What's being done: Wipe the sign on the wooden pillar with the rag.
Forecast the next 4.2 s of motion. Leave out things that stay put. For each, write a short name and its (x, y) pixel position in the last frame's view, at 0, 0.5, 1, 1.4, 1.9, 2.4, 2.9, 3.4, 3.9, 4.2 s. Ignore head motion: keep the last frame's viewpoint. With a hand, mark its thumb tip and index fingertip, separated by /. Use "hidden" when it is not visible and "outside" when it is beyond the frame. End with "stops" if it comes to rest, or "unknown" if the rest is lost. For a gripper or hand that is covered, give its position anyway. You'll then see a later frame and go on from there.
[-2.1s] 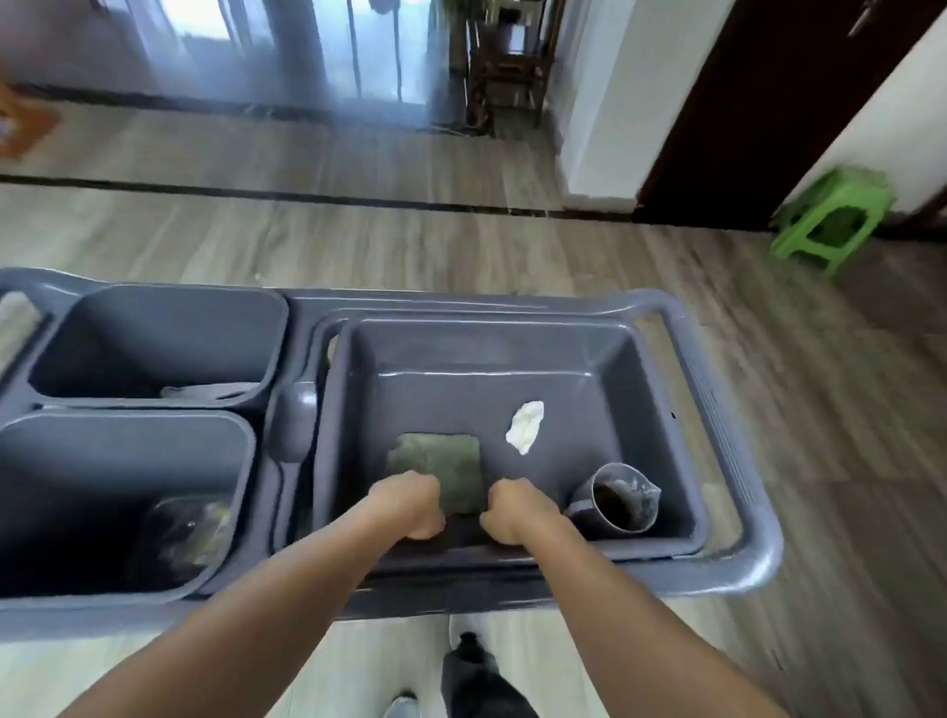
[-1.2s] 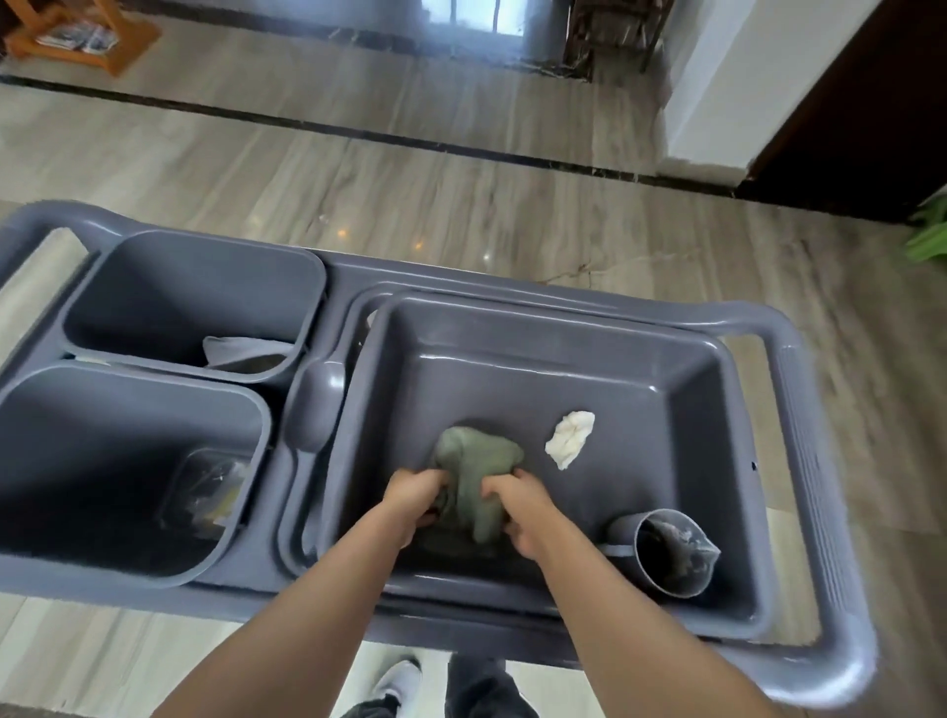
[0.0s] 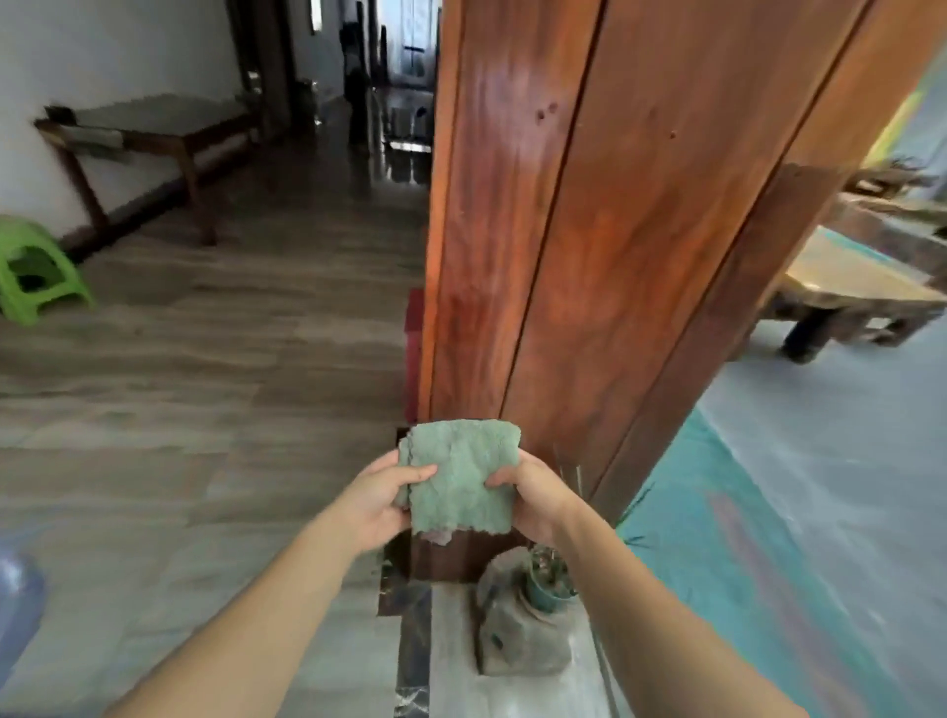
green rag: (462, 475) (669, 220) outside outside outside outside outside outside outside outside
left hand: (436, 478)/(443, 453) (643, 200)/(647, 184) outside outside outside outside outside outside outside outside
right hand: (489, 492)/(468, 453) (691, 239)/(681, 196) outside outside outside outside outside outside outside outside

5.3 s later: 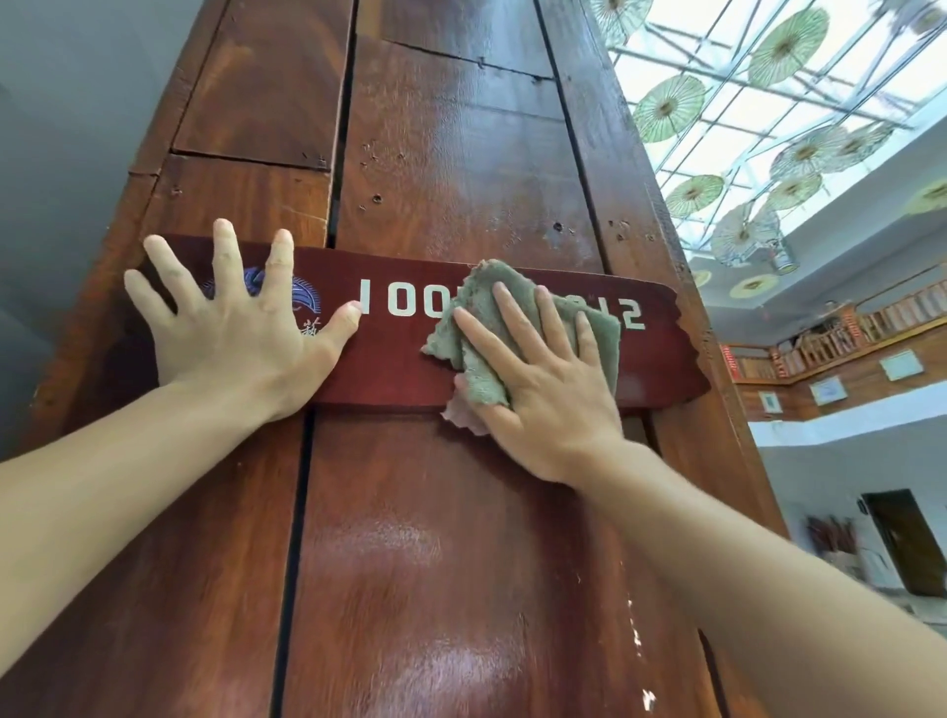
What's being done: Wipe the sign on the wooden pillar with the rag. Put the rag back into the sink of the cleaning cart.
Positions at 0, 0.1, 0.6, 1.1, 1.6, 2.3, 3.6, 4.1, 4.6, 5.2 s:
green rag: (518, 338) (564, 319) (480, 339) (406, 322) (241, 322) (109, 393) hidden hidden hidden hidden
left hand: (355, 304)/(273, 233) (354, 304)/(272, 235) (330, 318)/(273, 248) (274, 480)/(203, 388) (266, 553)/(203, 465) (241, 583)/(184, 479) unknown
right hand: (463, 377)/(462, 307) (517, 351)/(512, 288) (450, 380)/(427, 314) (367, 370)/(350, 289) (229, 380)/(159, 307) (139, 445)/(41, 381) unknown

